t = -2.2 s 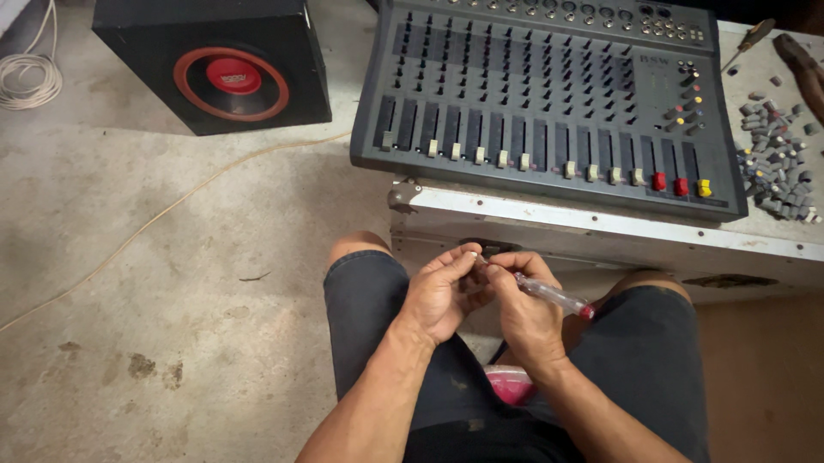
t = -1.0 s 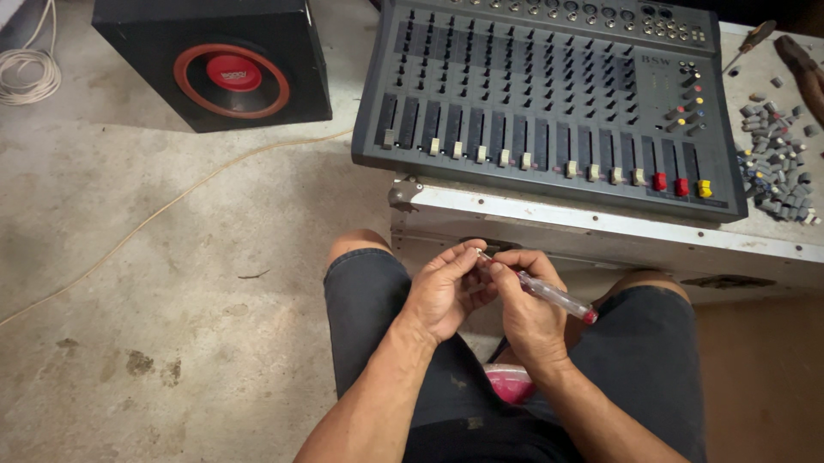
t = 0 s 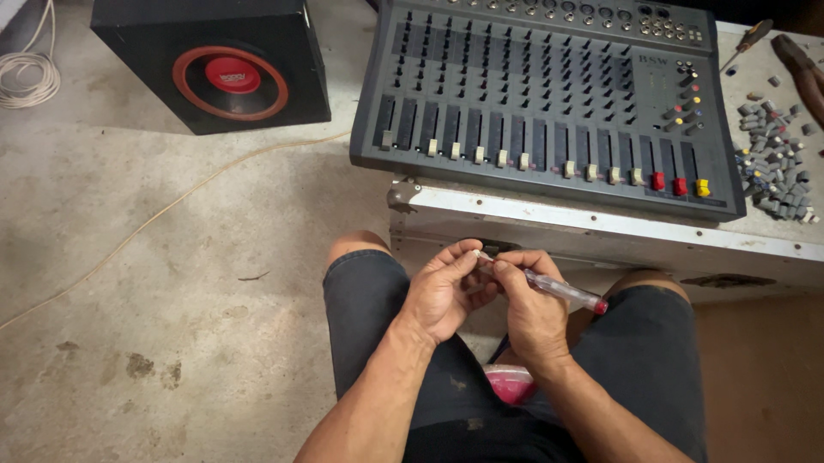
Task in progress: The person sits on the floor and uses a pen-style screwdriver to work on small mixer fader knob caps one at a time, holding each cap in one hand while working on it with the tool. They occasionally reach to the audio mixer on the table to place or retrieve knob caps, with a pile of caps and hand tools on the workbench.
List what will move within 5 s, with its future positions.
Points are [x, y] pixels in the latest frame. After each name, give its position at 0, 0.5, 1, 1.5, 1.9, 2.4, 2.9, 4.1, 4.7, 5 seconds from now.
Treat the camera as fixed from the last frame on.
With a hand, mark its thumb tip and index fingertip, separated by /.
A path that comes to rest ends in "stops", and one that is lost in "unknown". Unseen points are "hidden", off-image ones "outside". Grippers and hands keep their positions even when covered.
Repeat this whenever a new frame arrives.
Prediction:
clear pen-style screwdriver with red cap: [547, 284] [548, 282] [559, 274] [582, 271] [586, 284] [605, 287] [603, 287] [601, 284] stops
small white knob cap: [476, 253] [482, 255] [450, 238] [476, 232] [498, 230] [532, 227] [532, 226] [527, 237] [527, 232] [534, 234]
left hand: [468, 254]/[474, 246] [474, 258]/[484, 251] [445, 241]/[449, 234] [466, 235]/[471, 225] [488, 233]/[496, 222] [525, 230]/[531, 221] [532, 229]/[530, 221] [518, 238]/[526, 231] [521, 235]/[524, 229] [533, 239]/[534, 232]
right hand: [503, 264]/[503, 260] [505, 263]/[504, 261] [522, 259]/[519, 256] [541, 249]/[542, 239] [539, 256]/[544, 246] [559, 254]/[564, 244] [558, 254]/[562, 245] [558, 258]/[558, 249] [557, 254]/[557, 241] [556, 254]/[557, 241]

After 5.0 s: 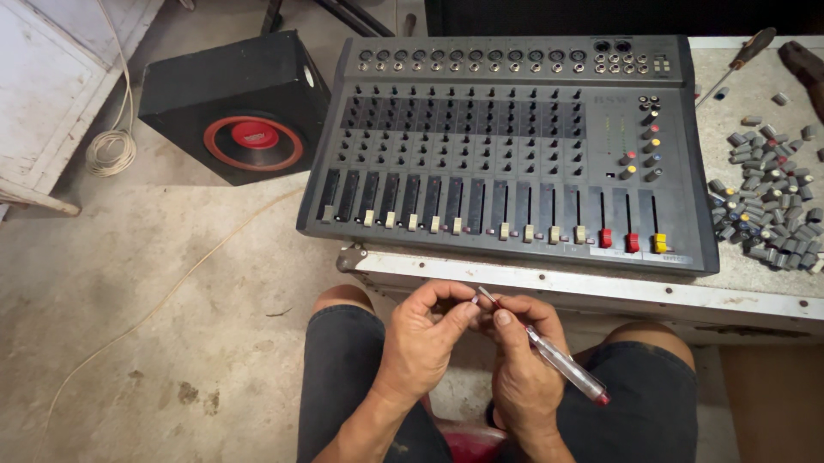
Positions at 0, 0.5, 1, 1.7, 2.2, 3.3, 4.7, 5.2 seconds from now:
clear pen-style screwdriver with red cap: [546, 349] [546, 349] [546, 349] [546, 347] [553, 341] [555, 338] [538, 332] [478, 277]
small white knob cap: [475, 300] [474, 297] [474, 297] [471, 297] [448, 265] [425, 225] hidden hidden
left hand: [472, 305]/[476, 297] [474, 306]/[478, 290] [475, 305]/[478, 289] [469, 300]/[477, 291] [442, 275]/[441, 262] [420, 226]/[424, 221] [418, 253]/[424, 227] [419, 258]/[424, 223]
right hand: [505, 317]/[508, 302] [504, 315]/[506, 302] [504, 316]/[507, 302] [505, 314]/[507, 300] [514, 309]/[513, 296] [514, 303]/[515, 292] [501, 301]/[500, 290] [453, 249]/[449, 232]

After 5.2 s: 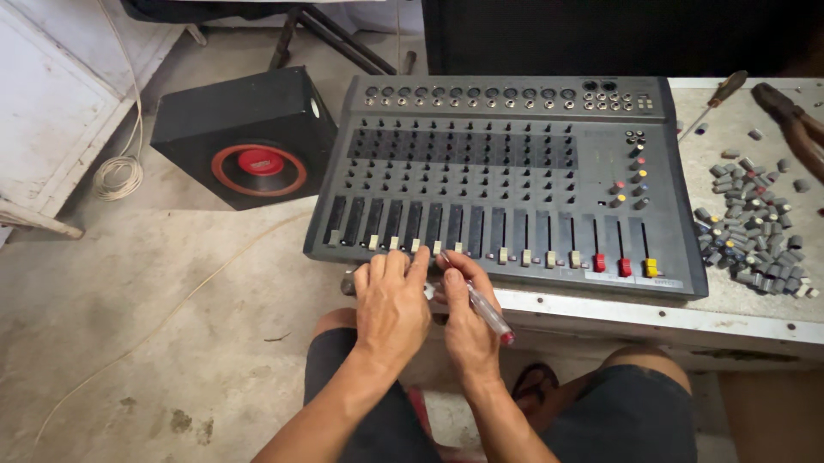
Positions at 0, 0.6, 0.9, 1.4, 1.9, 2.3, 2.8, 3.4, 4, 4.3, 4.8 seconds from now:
clear pen-style screwdriver with red cap: [478, 301] [474, 300] [494, 316] [492, 314] [557, 325] [638, 343] [768, 390] [774, 370] [772, 372] [781, 375] [773, 384]
left hand: [421, 282]/[425, 249] [427, 279]/[426, 249] [430, 300]/[427, 256] [426, 285]/[424, 248] [496, 320]/[502, 278] [574, 324]/[588, 290] [679, 331]/[712, 307] [775, 320]/[779, 309] [780, 304]/[772, 299] [796, 298]/[785, 289] [773, 308]/[775, 296]
right hand: [454, 274]/[449, 257] [448, 274]/[446, 256] [468, 288]/[464, 269] [468, 286]/[462, 268] [532, 289]/[525, 270] [621, 304]/[619, 298] [770, 355]/[778, 340] [784, 347]/[784, 336] [785, 354]/[785, 340] [796, 358]/[793, 342] [790, 367]/[780, 342]

